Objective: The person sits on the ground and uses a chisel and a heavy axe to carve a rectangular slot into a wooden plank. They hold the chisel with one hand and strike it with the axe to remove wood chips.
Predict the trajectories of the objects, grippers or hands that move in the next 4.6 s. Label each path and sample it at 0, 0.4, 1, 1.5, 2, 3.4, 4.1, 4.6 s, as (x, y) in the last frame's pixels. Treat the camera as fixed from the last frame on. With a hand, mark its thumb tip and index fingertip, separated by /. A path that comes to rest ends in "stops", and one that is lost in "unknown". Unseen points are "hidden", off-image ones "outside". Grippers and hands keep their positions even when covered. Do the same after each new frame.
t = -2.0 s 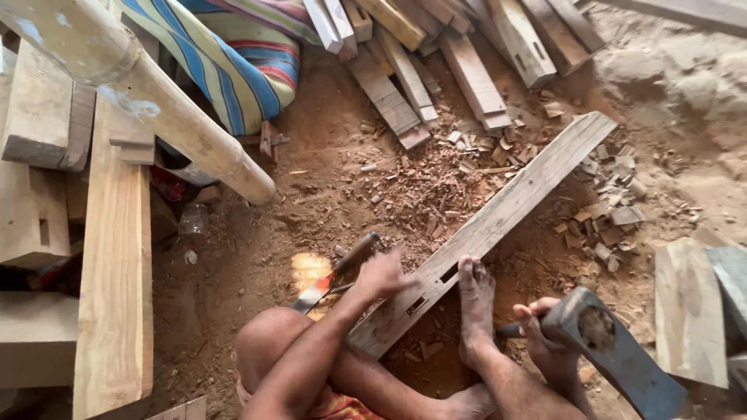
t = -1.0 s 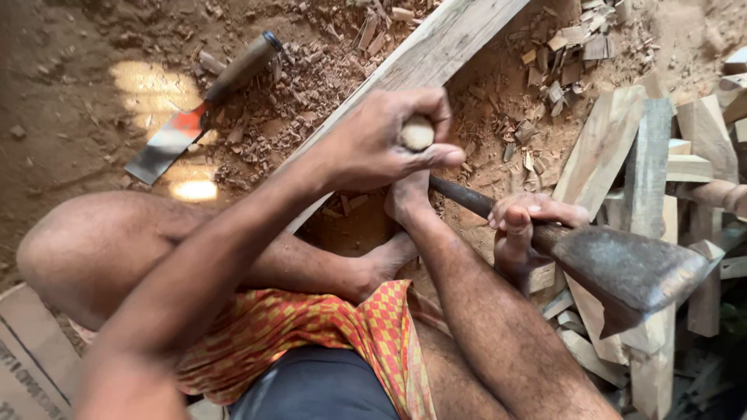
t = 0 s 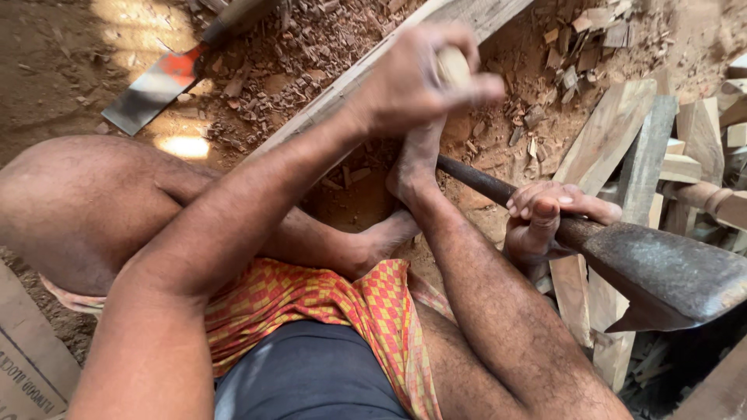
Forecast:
heavy axe with dark wooden handle: (607, 249) (647, 238) (619, 220) (487, 110) (559, 166) (513, 190) (514, 180) (546, 208)
narrow chisel with wooden handle: (449, 72) (457, 100) (428, 126) (417, 114) (407, 103) (420, 47) (427, 40) (365, 102)
left hand: (506, 98)/(472, 82) (491, 127)/(451, 114) (440, 155)/(429, 138) (449, 133)/(462, 104) (423, 120)/(432, 99) (464, 30)/(438, 56) (447, 52)/(424, 39) (428, 86)/(403, 89)
right hand: (420, 108)/(405, 96) (424, 111)/(409, 98) (423, 113)/(408, 98) (438, 99)/(420, 79) (457, 90)/(447, 64) (397, 71)/(389, 55) (414, 93)/(417, 62) (414, 90)/(441, 56)

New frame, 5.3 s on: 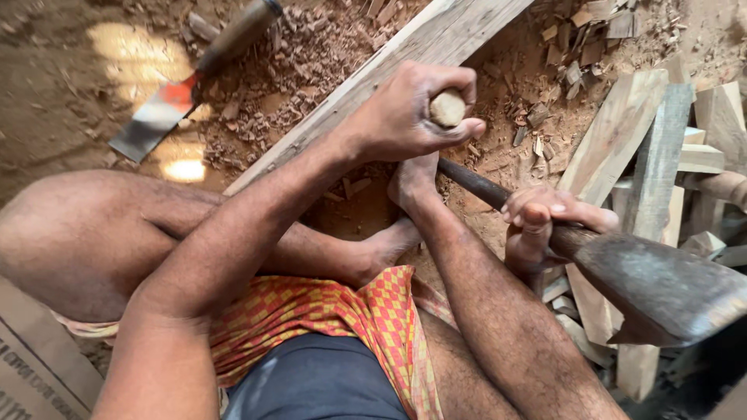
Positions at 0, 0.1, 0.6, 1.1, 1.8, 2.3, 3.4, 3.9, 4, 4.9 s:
heavy axe with dark wooden handle: (601, 259) (616, 264) (633, 260) (664, 250) (721, 242) (536, 151) (520, 171) (536, 202) (534, 203) (527, 192)
narrow chisel with wooden handle: (445, 110) (451, 109) (476, 125) (471, 100) (432, 132) (415, 126) (306, 171) (327, 168) (413, 82) (384, 48)
left hand: (479, 131)/(453, 113) (483, 130)/(459, 111) (495, 137)/(482, 125) (498, 126)/(466, 113) (448, 162)/(436, 141) (425, 158)/(428, 139) (332, 166)/(313, 184) (404, 115)/(375, 153) (454, 66)/(427, 92) (424, 57)/(401, 56)
right hand: (415, 120)/(406, 112) (414, 125)/(401, 122) (412, 124)/(404, 121) (414, 116)/(408, 115) (423, 119)/(410, 111) (422, 121)/(405, 106) (405, 90)/(418, 65) (414, 78)/(405, 63) (415, 87)/(401, 72) (408, 87)/(414, 57)

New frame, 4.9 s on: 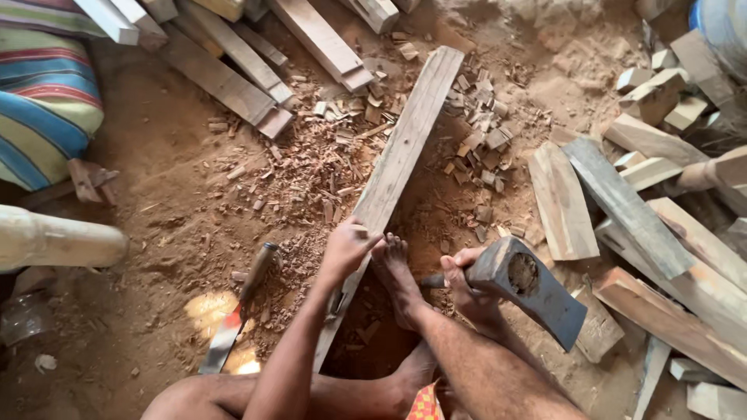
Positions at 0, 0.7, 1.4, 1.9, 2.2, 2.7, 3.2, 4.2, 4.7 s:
heavy axe with dark wooden handle: (517, 280) (585, 288) (613, 284) (610, 287) (613, 283) (650, 236) (634, 225) (419, 249) (429, 276)
narrow chisel with wooden handle: (357, 239) (345, 246) (345, 267) (347, 265) (348, 263) (385, 265) (390, 265) hidden hidden
left hand: (383, 231)/(371, 237) (376, 241)/(365, 244) (344, 221)/(354, 235) unknown
right hand: (381, 254)/(381, 233) (386, 253)/(402, 239) (387, 265)/(412, 230) (385, 271)/(400, 235) (391, 263)/(404, 232) (403, 263)/(414, 255) (397, 259)/(396, 253) (412, 265)/(408, 251) (417, 258)/(417, 238)

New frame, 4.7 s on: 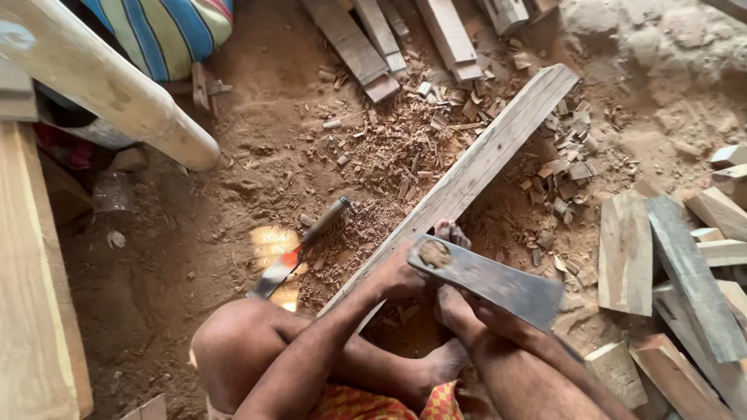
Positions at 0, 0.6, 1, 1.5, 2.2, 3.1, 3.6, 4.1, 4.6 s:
heavy axe with dark wooden handle: (479, 280) (585, 291) (566, 306) (577, 310) (616, 333) (653, 342) (629, 318) (456, 283) (448, 256)
narrow chisel with wooden handle: hidden (409, 280) (397, 297) (441, 221) (418, 235) (371, 244) (379, 240) hidden hidden
left hand: (440, 279)/(443, 263) (437, 269)/(424, 283) (442, 288)/(420, 302) (459, 228)/(444, 236) (452, 246)/(441, 246) (364, 210)/(364, 221) (393, 223)/(395, 231) (451, 266)/(445, 254) (433, 265)/(435, 255)
right hand: (473, 258)/(477, 240) (439, 235)/(436, 227) (439, 230)/(431, 233) (440, 240)/(432, 236) (442, 262)/(439, 229) (447, 268)/(450, 232) (447, 251)/(445, 233) (459, 280)/(450, 264) (463, 269)/(462, 254)

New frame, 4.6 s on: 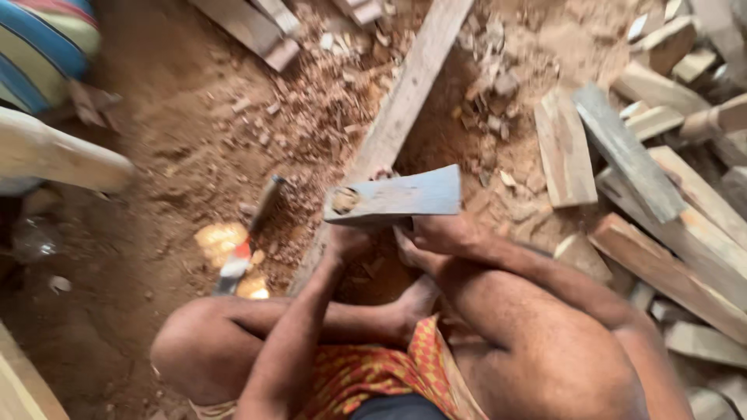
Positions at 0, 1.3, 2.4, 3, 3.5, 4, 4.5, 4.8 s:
heavy axe with dark wooden handle: (394, 201) (469, 224) (581, 220) (581, 228) (543, 235) (371, 232) (434, 239) (371, 210)
narrow chisel with wooden handle: hidden (355, 246) (300, 202) (304, 203) (357, 214) (347, 218) (339, 222) (346, 225)
left hand: (381, 213)/(380, 203) (384, 224)/(374, 224) (288, 173)/(292, 190) (298, 178)/(297, 195) (376, 205)/(370, 210) (419, 291)/(419, 279) (442, 299)/(446, 287) (366, 232)/(368, 220)
right hand: (410, 208)/(408, 195) (390, 190)/(388, 182) (390, 195)/(394, 167) (398, 203)/(387, 176) (392, 190)/(379, 164) (397, 192)/(384, 167) (419, 202)/(406, 183) (412, 202)/(399, 185)

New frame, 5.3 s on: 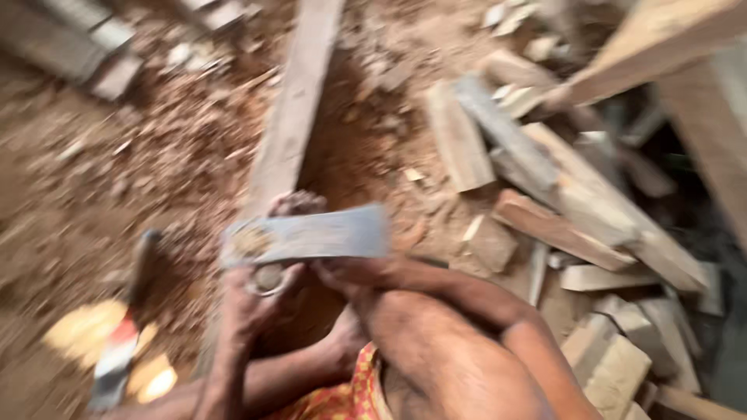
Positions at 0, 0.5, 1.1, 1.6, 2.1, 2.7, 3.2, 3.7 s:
heavy axe with dark wooden handle: (303, 239) (425, 219) (412, 201) (411, 186) (455, 169) (456, 174) (442, 180) (459, 162)
narrow chisel with wooden handle: (268, 278) (240, 261) (162, 263) (144, 285) (164, 318) stops
wide chisel with orange-marked blade: (128, 317) (128, 317) (128, 317) (128, 317) (128, 317) (128, 317) (128, 317) (111, 334)
left hand: (290, 274)/(285, 270) (284, 262)/(275, 280) (194, 257)/(169, 244) (208, 256)/(140, 253) (359, 244)/(326, 212) (341, 230)/(300, 192) (329, 266)/(335, 233) (152, 240)/(140, 232)
right hand: (312, 221)/(297, 211) (286, 215)/(278, 211) (275, 206)/(279, 216) (291, 205)/(274, 186) (393, 165)/(409, 166) (394, 181)/(413, 174) (327, 203)/(338, 178) (293, 229)/(292, 186)

